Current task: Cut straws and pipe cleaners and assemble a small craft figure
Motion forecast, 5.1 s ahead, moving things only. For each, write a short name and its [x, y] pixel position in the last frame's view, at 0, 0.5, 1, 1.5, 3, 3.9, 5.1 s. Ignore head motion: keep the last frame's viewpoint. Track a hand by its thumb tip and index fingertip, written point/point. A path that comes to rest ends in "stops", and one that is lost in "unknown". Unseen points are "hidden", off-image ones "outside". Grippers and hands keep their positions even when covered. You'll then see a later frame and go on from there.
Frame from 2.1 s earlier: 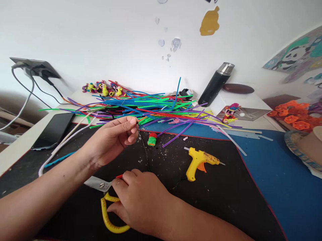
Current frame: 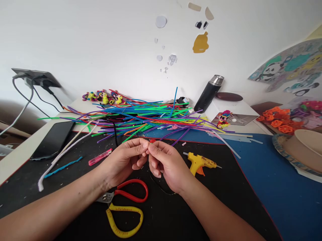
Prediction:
left hand: [152, 144]/[145, 153] [152, 141]/[144, 151] [152, 143]/[145, 153] [153, 145]/[145, 153] [151, 145]/[144, 154] [146, 146]/[140, 151] [118, 158]/[120, 160]
right hand: [148, 143]/[150, 155] [152, 141]/[154, 146] [150, 146]/[150, 147] [151, 146]/[152, 146] [149, 149]/[148, 148] [150, 145]/[152, 147] [145, 149]/[148, 153]

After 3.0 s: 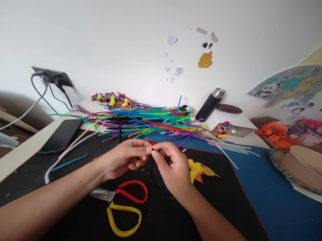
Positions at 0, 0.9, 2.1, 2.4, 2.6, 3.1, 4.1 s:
tiny black pipe cleaner piece: hidden hidden hidden hidden hidden [140, 141] [147, 150]
left hand: [156, 148]/[148, 156] [152, 148]/[145, 153] [121, 159]/[123, 160] [122, 156]/[123, 158] [133, 156]/[130, 155] [142, 146]/[136, 143] [148, 151]/[148, 152]

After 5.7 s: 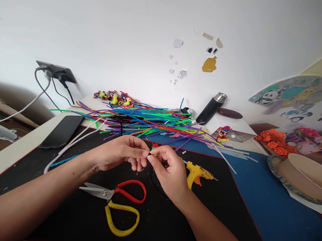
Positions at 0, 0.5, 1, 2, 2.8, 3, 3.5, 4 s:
tiny black pipe cleaner piece: [149, 153] [148, 154] [149, 154] [149, 153] [149, 153] [149, 153] [149, 153] [139, 132]
tiny black pipe cleaner piece: [148, 152] [147, 153] [148, 152] [148, 152] [149, 151] [149, 152] [149, 151] [139, 133]
left hand: [152, 154]/[148, 159] [151, 155]/[146, 160] [152, 155]/[146, 161] [152, 154]/[145, 158] [152, 156]/[146, 158] [153, 155]/[146, 159] [152, 153]/[146, 157] [141, 134]/[136, 137]
right hand: [149, 155]/[151, 156] [149, 156]/[150, 156] [149, 156]/[148, 155] [151, 155]/[150, 154] [151, 154]/[150, 154] [150, 155]/[149, 156] [150, 155]/[151, 157] [159, 144]/[159, 148]

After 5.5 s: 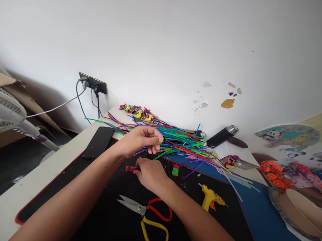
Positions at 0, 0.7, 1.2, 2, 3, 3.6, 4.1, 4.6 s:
pink lighter: [134, 169] [161, 183] [155, 188] [174, 168] [181, 177] [180, 175] stops
left hand: [170, 144]/[160, 144] [178, 155]/[168, 155] [178, 157]/[169, 157] [178, 154]/[168, 155] [176, 170]/[169, 170] [177, 173]/[169, 173] stops
right hand: [135, 171]/[137, 168] [152, 187]/[154, 183] [143, 194]/[145, 188] [169, 165]/[161, 175] [169, 175]/[175, 186] [169, 174]/[173, 186] stops

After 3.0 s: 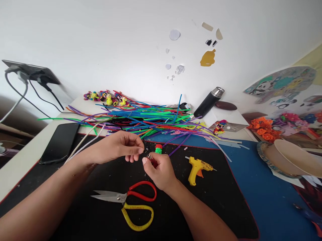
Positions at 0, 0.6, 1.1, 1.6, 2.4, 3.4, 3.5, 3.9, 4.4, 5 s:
pink lighter: [150, 159] [150, 158] [149, 158] [149, 158] [131, 171] [109, 170] stops
tiny black pipe cleaner piece: [145, 149] [146, 150] [146, 150] [146, 151] [143, 143] [143, 141] [145, 142] [148, 145] [150, 147] [145, 153]
tiny black pipe cleaner piece: [145, 151] [146, 151] [146, 151] [146, 152] [143, 144] [144, 144] [146, 143] [149, 146] [151, 147] hidden
left hand: [146, 153]/[141, 155] [147, 156]/[141, 158] [147, 157]/[142, 159] [147, 157]/[142, 158] [146, 148]/[139, 150] [145, 140]/[141, 142] [147, 142]/[143, 144] [150, 147]/[146, 149] [153, 146]/[149, 149] [148, 140]/[153, 138]
right hand: [143, 159]/[153, 169] [143, 159]/[150, 169] [142, 159]/[150, 169] [142, 159]/[151, 168] [124, 175]/[135, 180] [148, 146]/[148, 147] [149, 146]/[149, 145] [149, 148]/[149, 146] [152, 147]/[152, 149] [143, 159]/[143, 161]

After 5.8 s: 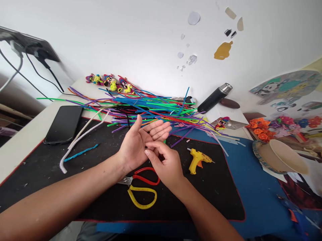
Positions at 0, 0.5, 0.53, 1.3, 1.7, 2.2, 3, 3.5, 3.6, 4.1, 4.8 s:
tiny black pipe cleaner piece: [146, 148] [147, 150] [147, 150] [150, 156] [150, 155] [148, 151] stops
left hand: [147, 112]/[162, 122] [149, 113]/[167, 124] [149, 113]/[168, 124] [152, 119]/[172, 130] [151, 120]/[171, 129] [144, 117]/[168, 122] [144, 115]/[168, 121] [147, 117]/[169, 126] stops
right hand: [147, 150]/[144, 146] [159, 141]/[156, 141] [160, 141]/[156, 140] [158, 140]/[155, 142] [159, 142]/[158, 145] [154, 149]/[153, 151] [157, 149]/[154, 149] [154, 150]/[152, 152] [154, 150]/[152, 153] [155, 150]/[154, 152] [157, 150]/[156, 152]

